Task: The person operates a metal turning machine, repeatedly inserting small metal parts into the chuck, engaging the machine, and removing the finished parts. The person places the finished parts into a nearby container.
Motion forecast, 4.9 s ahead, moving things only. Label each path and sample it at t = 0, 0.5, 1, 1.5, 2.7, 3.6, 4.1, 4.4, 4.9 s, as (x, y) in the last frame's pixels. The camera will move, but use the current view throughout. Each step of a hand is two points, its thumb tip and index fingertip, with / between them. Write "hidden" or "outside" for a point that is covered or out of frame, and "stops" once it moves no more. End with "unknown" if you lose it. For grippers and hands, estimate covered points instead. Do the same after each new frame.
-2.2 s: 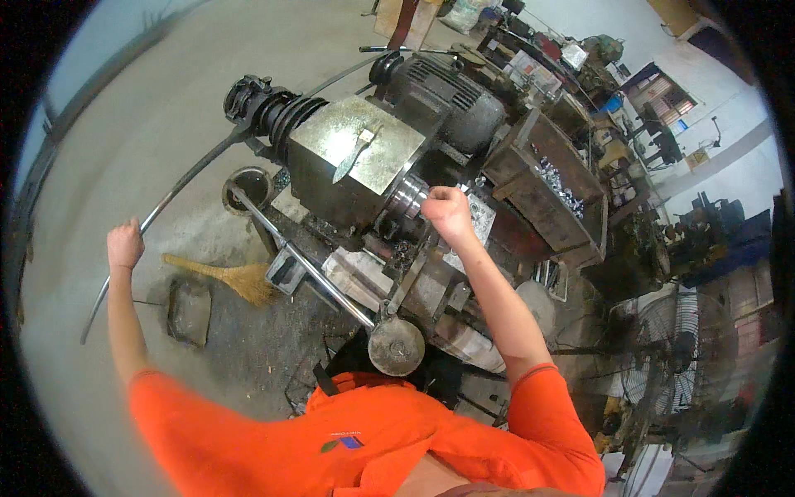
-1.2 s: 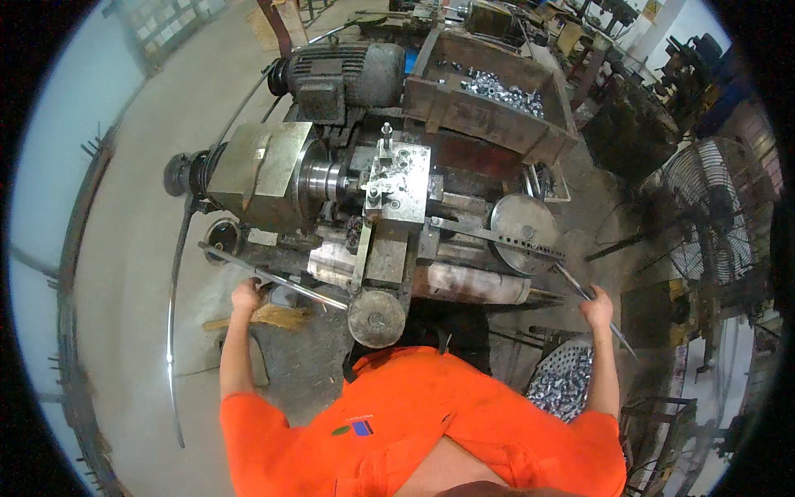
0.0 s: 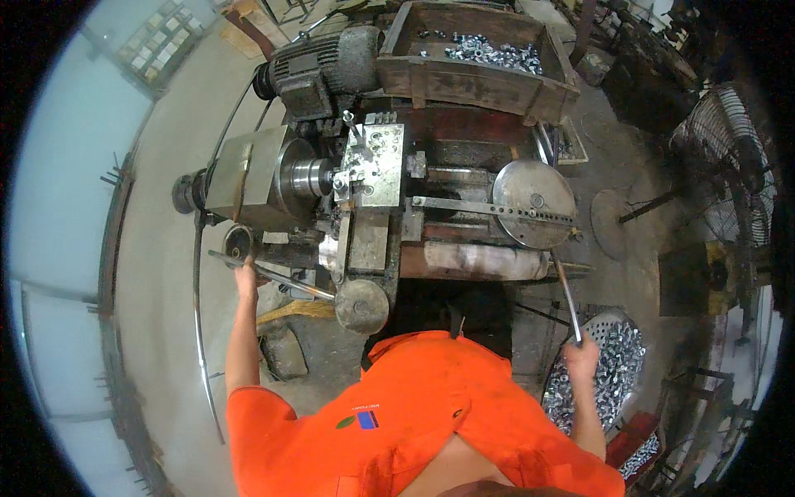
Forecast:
long curved steel clamping lever: (197, 313) (197, 313) (197, 313) (197, 313) (215, 303) (212, 286) stops
steel feed lever with disc and perforated link: (569, 304) (626, 273) (632, 286) stops
small shiny metal part: hidden hidden hidden hidden hidden hidden hidden (602, 340) (594, 294)
left hand: (251, 254)/(256, 263) (247, 257)/(256, 260) (302, 283)/(293, 289) (310, 282)/(304, 282) (220, 323)/(222, 333) (312, 255)/(310, 250) stops
right hand: (569, 344)/(576, 337) (611, 272)/(631, 253) (538, 308)/(544, 295) (523, 300)/(526, 287) (328, 192)/(330, 183) (517, 135)/(511, 113) (606, 347)/(610, 346) (599, 349)/(606, 344) (603, 340)/(609, 340)

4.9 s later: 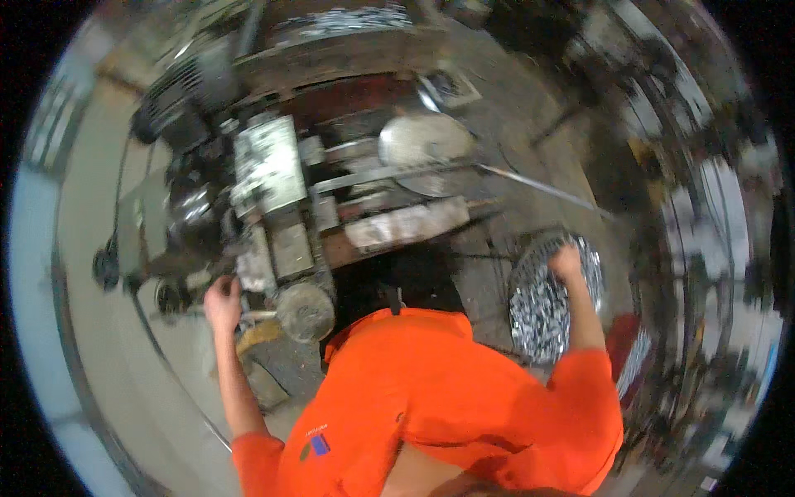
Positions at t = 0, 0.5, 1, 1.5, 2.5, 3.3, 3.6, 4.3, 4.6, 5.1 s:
long curved steel clamping lever: (168, 367) (168, 367) (168, 367) (171, 375) (164, 387) stops
steel feed lever with disc and perforated link: (547, 189) (547, 189) (547, 189) (547, 189) (547, 189) (516, 221) (497, 244) (539, 192) (554, 185) (559, 188)
small machine switch handle: hidden hidden (224, 328) (224, 328) (230, 326) hidden hidden hidden hidden (244, 313)
small shiny metal part: (527, 222) (479, 170) (239, 181) (237, 178) (238, 191) stops
left hand: (234, 282)/(230, 281) (237, 282)/(233, 277) (183, 395)/(179, 393) (200, 388)/(194, 393) (248, 324)/(236, 324) (184, 305)/(194, 309) (186, 306)/(193, 308) (191, 301)/(196, 303) (190, 320)/(199, 319) (245, 302)/(245, 313)
right hand: (552, 257)/(558, 254) (489, 188)/(472, 182) (240, 201)/(238, 194) (215, 188)/(223, 187) (475, 163)/(470, 155) (535, 252)/(540, 248) (505, 283)/(504, 278) (551, 205)/(558, 191) (515, 203)/(531, 172) (482, 244)/(482, 231)

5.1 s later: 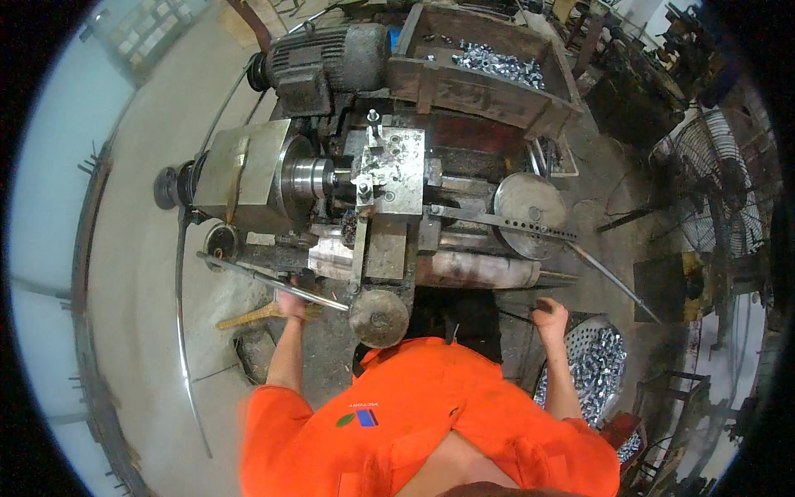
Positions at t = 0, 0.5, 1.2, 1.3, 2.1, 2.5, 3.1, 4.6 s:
long curved steel clamping lever: (179, 323) (179, 323) (176, 308) (175, 308) (201, 309) (198, 302) (197, 286) (197, 286)
small machine switch handle: (292, 290) (281, 298) (270, 302) stops
small shiny metal part: (343, 178) (343, 178) (336, 175) (335, 173) (423, 94) hidden hidden hidden
left hand: (293, 278)/(287, 288) (291, 297)/(281, 295) (175, 322)/(178, 331) (173, 320)/(177, 330) (214, 325)/(205, 334) (213, 321)/(196, 319) (313, 260)/(308, 259) (215, 292)/(210, 284)
right hand: (539, 310)/(542, 298) (520, 241)/(516, 222) (341, 196)/(345, 187) (340, 195)/(343, 186) (424, 113)/(427, 102) (490, 143)/(488, 109) (594, 335)/(600, 318) (428, 236)/(395, 227)

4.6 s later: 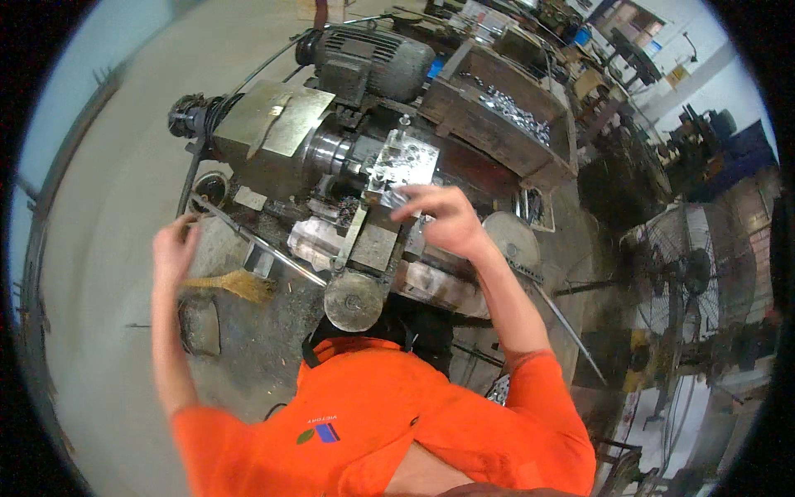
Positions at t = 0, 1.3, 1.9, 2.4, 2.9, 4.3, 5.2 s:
long curved steel clamping lever: (179, 224) (144, 225) (143, 251) (143, 251) (143, 251) (143, 251) (152, 240)
steel feed lever with disc and perforated link: (571, 331) (571, 331) (571, 331) (537, 340) (503, 345) (571, 335) (571, 335)
small machine switch handle: (250, 257) hidden (231, 249) hidden hidden (262, 267) (248, 258)
small shiny metal part: (394, 199) (355, 165) stops
left hand: (198, 230)/(195, 221) (137, 244)/(131, 238) (236, 259)/(231, 252) (210, 212)/(212, 222) (227, 213)/(226, 216) (261, 257)/(250, 264) (152, 249)/(140, 247)
right hand: (427, 233)/(400, 216) (400, 173)/(396, 162) (548, 305)/(551, 294) (538, 364)/(544, 365) (490, 383)/(488, 383) (493, 346)/(500, 336) (358, 177)/(360, 172)

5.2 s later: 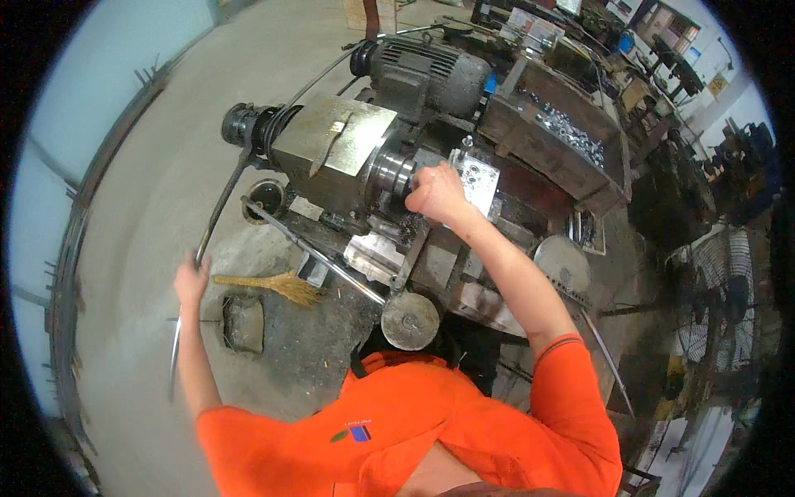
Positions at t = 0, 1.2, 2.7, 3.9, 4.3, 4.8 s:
long curved steel clamping lever: (204, 242) (224, 236) (230, 247) (230, 247) (222, 259) (197, 243)
small shiny metal part: (414, 181) (535, 142) hidden hidden hidden hidden
small shiny metal part: hidden hidden (547, 416) (426, 168) (413, 176) (423, 178)
left hand: (204, 252)/(192, 249) (228, 267)/(217, 264) (345, 248)/(340, 249) (215, 269)/(208, 263) (227, 287)/(215, 283) (186, 269)/(182, 268)
right hand: (421, 196)/(421, 191) (532, 158)/(535, 147) (543, 422)/(546, 421) (443, 210)/(434, 194) (418, 193)/(414, 187) (417, 186)/(425, 186)

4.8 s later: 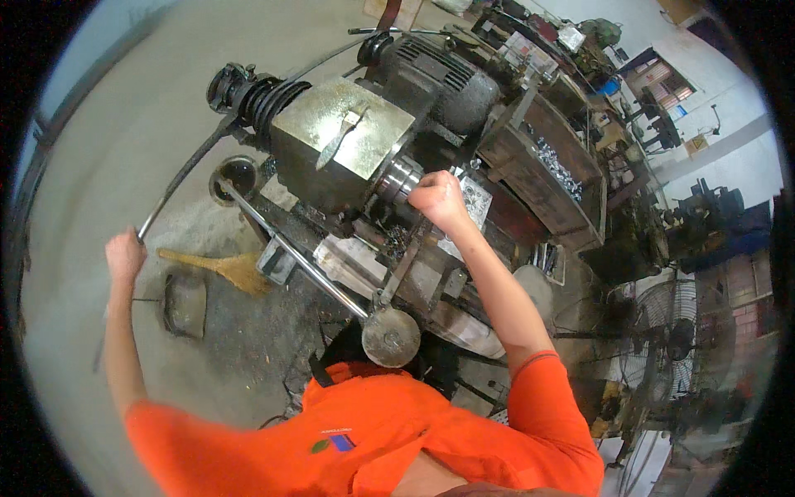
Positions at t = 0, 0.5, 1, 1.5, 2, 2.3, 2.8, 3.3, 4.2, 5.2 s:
long curved steel clamping lever: (155, 214) (155, 193) (156, 225) (156, 225) (156, 225) (156, 225) (156, 225) (156, 225) (156, 225) (195, 208)
steel feed lever with disc and perforated link: (567, 388) (567, 388) (567, 388) (530, 377) (495, 388) (497, 388) (558, 377) (554, 380) (584, 405) (584, 405)
sliding metal tool block: (470, 211) (470, 211) (470, 211) (463, 214) (457, 210) (451, 208) (449, 208) (419, 199) (458, 213) (458, 213)
small machine switch handle: (265, 263) (262, 253) (260, 243) hidden hidden hidden hidden (275, 263) hidden hidden
small shiny metal part: (419, 189) (410, 192) (410, 192) (410, 192) (410, 192) (410, 192) (410, 192) (410, 192) (410, 192) (546, 138)
left hand: (138, 243)/(134, 240) (163, 202)/(156, 195) (247, 252)/(244, 245) (226, 205)/(224, 214) (252, 200)/(248, 209) (249, 201)/(245, 217) (246, 201)/(247, 212) (271, 255)/(254, 254) (195, 204)/(194, 195) (200, 236)/(195, 236)
right hand: (414, 197)/(420, 197) (460, 219)/(459, 210) (543, 346)/(544, 338) (526, 404)/(533, 403) (476, 418)/(474, 416) (487, 418)/(488, 413) (549, 377)/(566, 367) (543, 379)/(559, 373) (489, 268)/(496, 238) (525, 179)/(529, 156)

